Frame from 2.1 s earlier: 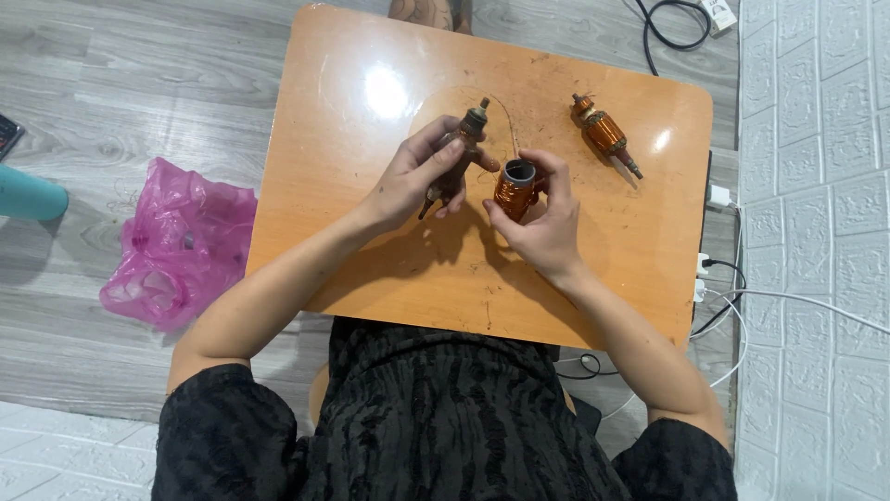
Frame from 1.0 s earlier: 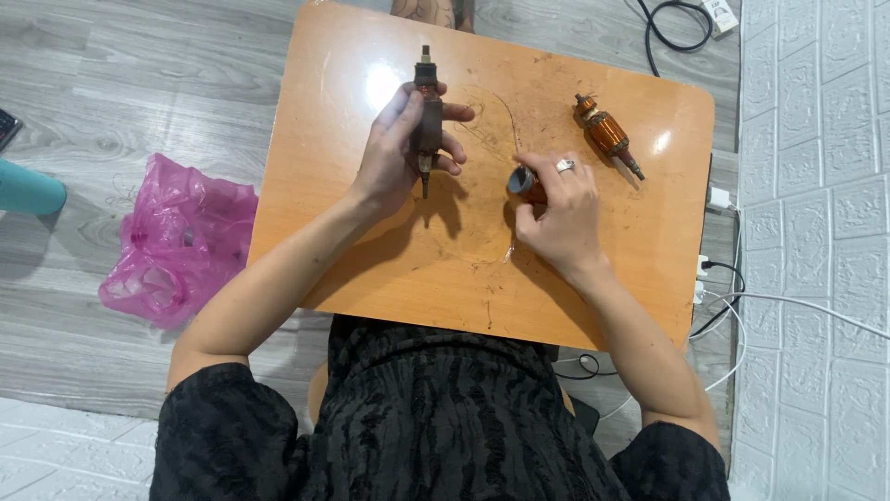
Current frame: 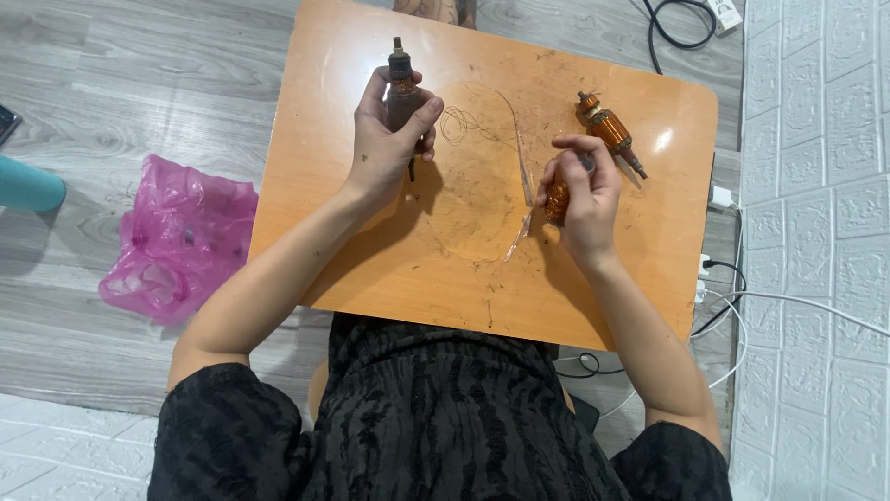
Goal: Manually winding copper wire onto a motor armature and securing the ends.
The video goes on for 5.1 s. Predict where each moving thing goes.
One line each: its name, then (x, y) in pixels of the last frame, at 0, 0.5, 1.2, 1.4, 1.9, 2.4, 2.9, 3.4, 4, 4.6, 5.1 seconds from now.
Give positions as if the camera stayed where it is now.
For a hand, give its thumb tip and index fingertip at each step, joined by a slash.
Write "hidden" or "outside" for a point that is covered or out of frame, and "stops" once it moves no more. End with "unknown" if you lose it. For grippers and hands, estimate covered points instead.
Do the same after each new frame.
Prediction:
dark brown motor armature: (405, 109) (403, 110) (421, 125) (418, 124) (419, 127) (436, 142) (428, 137) (436, 145) (442, 148) (446, 154) (448, 162)
copper wire spool: (563, 188) (569, 182) (578, 178) (566, 187) (539, 198) (527, 253) stops
left hand: (441, 106)/(420, 77) (440, 108)/(423, 80) (461, 130)/(447, 107) (451, 122)/(440, 99) (455, 129)/(440, 106) (474, 160)/(459, 132) (468, 147)/(449, 120) (472, 150)/(460, 136) (477, 170)/(464, 138) (487, 175)/(471, 153) (483, 175)/(469, 161)
right hand: (566, 157)/(557, 146) (591, 147)/(576, 129) (575, 152)/(574, 131) (566, 160)/(565, 134) (509, 197)/(517, 160) (507, 198)/(507, 192) (496, 212)/(492, 203) (526, 181)/(523, 179) (535, 183)/(536, 182) (514, 192)/(515, 172) (497, 203)/(504, 176)

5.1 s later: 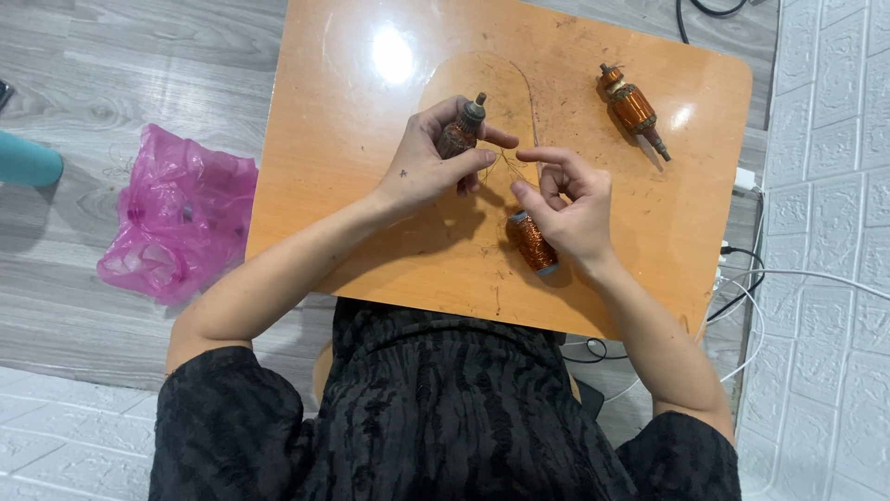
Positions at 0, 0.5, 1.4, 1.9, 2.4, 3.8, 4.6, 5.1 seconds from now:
dark brown motor armature: (458, 138) (464, 145) (460, 138) (466, 139) (464, 136) (470, 138) (491, 171) (518, 146)
left hand: (495, 153)/(480, 137) (493, 163)/(487, 142) (491, 157)/(484, 128) (496, 154)/(490, 131) (477, 144)/(487, 111) (506, 152)/(504, 148) (493, 181)/(506, 159) (500, 147)/(503, 140)
right hand: (509, 183)/(517, 154) (515, 178)/(528, 167) (522, 172)/(520, 172) (518, 172)/(509, 167) (520, 177)/(520, 168) (504, 181)/(503, 183) (507, 212)/(506, 209) (530, 178)/(530, 178)

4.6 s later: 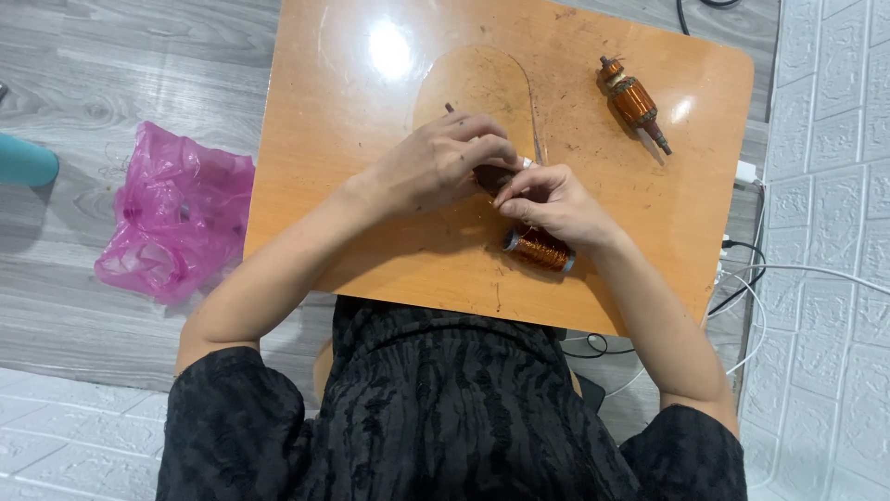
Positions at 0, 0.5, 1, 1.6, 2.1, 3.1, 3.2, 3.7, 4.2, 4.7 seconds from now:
dark brown motor armature: (489, 167) (516, 142) (485, 187) (493, 177) (479, 151) (461, 106) (460, 100) (422, 65) (376, 44) (384, 50)
copper wire spool: (540, 249) (540, 249) (540, 249) (540, 249) (540, 249) (540, 249) (540, 249) (545, 261) (533, 206) (560, 153)
left hand: (491, 178)/(504, 155) (498, 143)/(500, 136) (485, 131)/(504, 137) (508, 169)/(519, 162) (484, 153)/(507, 153) (468, 127)/(481, 75) (465, 123)/(478, 66) (428, 76)/(440, 23) (375, 39)/(387, 4) (384, 38)/(399, 3)
right hand: (505, 209)/(504, 206) (528, 174)/(529, 174) (508, 220)/(507, 219) (527, 198)/(524, 198) (544, 185)/(542, 178) (521, 182)/(507, 164) (509, 189)/(499, 176) (501, 261)/(514, 222) (531, 211)/(517, 191) (557, 157)/(558, 150)

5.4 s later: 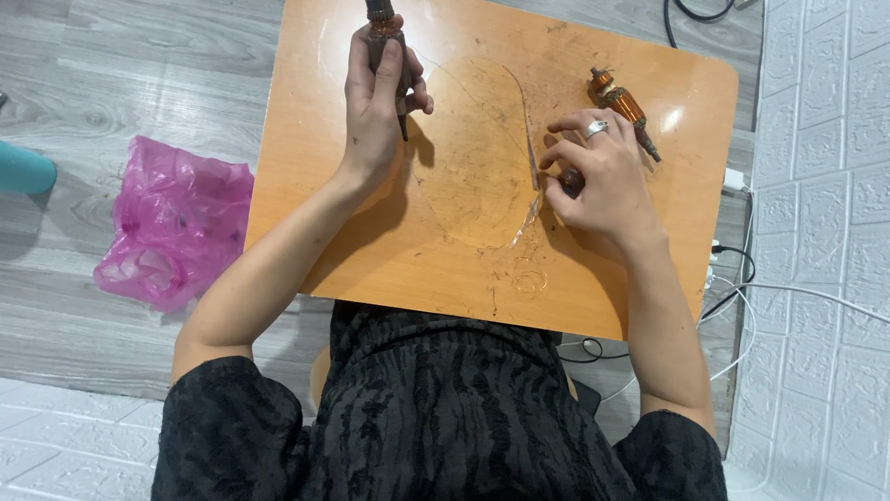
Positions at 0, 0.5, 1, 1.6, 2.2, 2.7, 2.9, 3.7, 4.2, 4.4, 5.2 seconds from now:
dark brown motor armature: (388, 63) (406, 72) (482, 141) (471, 151) (463, 139) (475, 186) (479, 199) (477, 209) (468, 153) (469, 148) (472, 170)
copper wire spool: (572, 178) (570, 192) (619, 218) stops
left hand: (394, 50)/(403, 19) (410, 56)/(425, 29) (499, 147)/(507, 126) (471, 133)/(506, 128) (475, 136)/(482, 119) (499, 204)/(502, 176) (502, 223)/(504, 195) (488, 220)/(504, 185) (484, 162)/(480, 133) (491, 157)/(487, 127) (480, 180)/(486, 158)
right hand: (552, 178)/(549, 171) (544, 190)/(553, 187) (498, 184)/(540, 85) (517, 157)/(511, 149) (522, 156)/(513, 156) (518, 161)/(512, 164) (518, 161)/(515, 168) (522, 148)/(516, 153) (519, 175)/(509, 185) (515, 172)/(508, 181) (514, 168)/(514, 174)

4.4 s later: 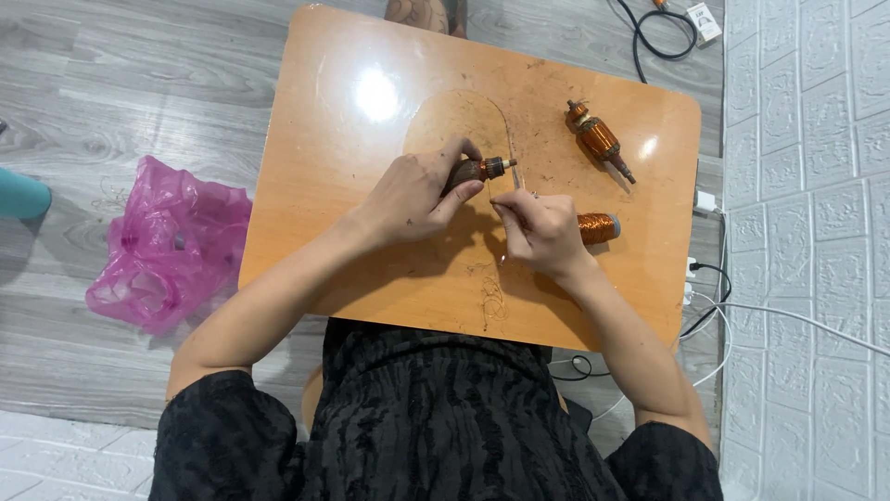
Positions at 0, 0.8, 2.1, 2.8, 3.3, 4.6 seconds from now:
dark brown motor armature: (458, 175) (460, 197) (466, 210) (463, 189) (463, 183) (466, 197)
left hand: (478, 184)/(474, 156) (469, 206)/(474, 186) (474, 219)/(476, 184) (475, 198)/(475, 174) (482, 194)/(478, 165) (471, 208)/(472, 185)

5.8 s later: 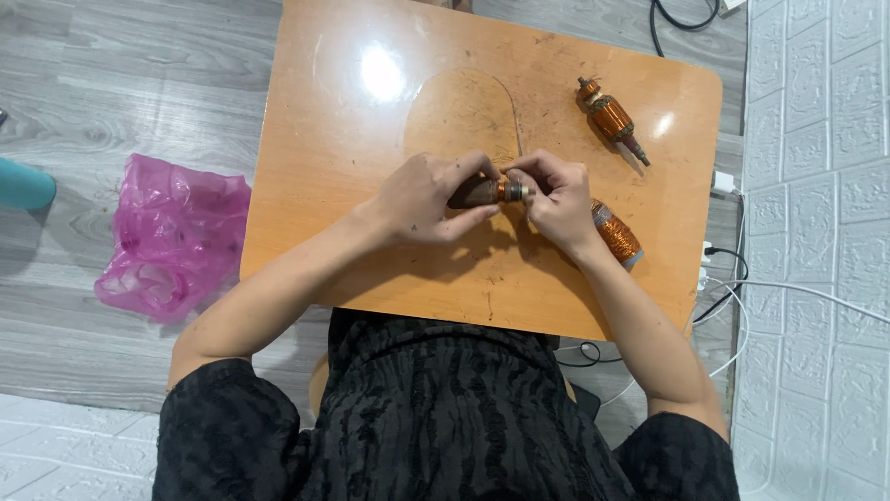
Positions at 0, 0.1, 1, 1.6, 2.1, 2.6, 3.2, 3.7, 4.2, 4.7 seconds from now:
dark brown motor armature: (473, 192) (470, 200) (468, 188) (467, 168) (480, 190) (466, 193) (472, 173) (484, 216) (471, 183) (472, 173)
left hand: (492, 209)/(492, 181) (483, 211)/(486, 187) (470, 198)/(471, 179) (477, 179)/(470, 159) (506, 208)/(500, 186) (471, 199)/(474, 184) (488, 185)/(482, 161) (482, 214)/(494, 202) (468, 191)/(473, 169) (490, 190)/(477, 158)
right hand: (511, 170)/(504, 175) (511, 168)/(506, 174) (509, 174)/(503, 180) (508, 181)/(500, 188) (509, 183)/(504, 185) (509, 191)/(508, 196) (507, 193)/(499, 198) (510, 184)/(506, 185) (510, 185)/(508, 189) (504, 194)/(507, 199)

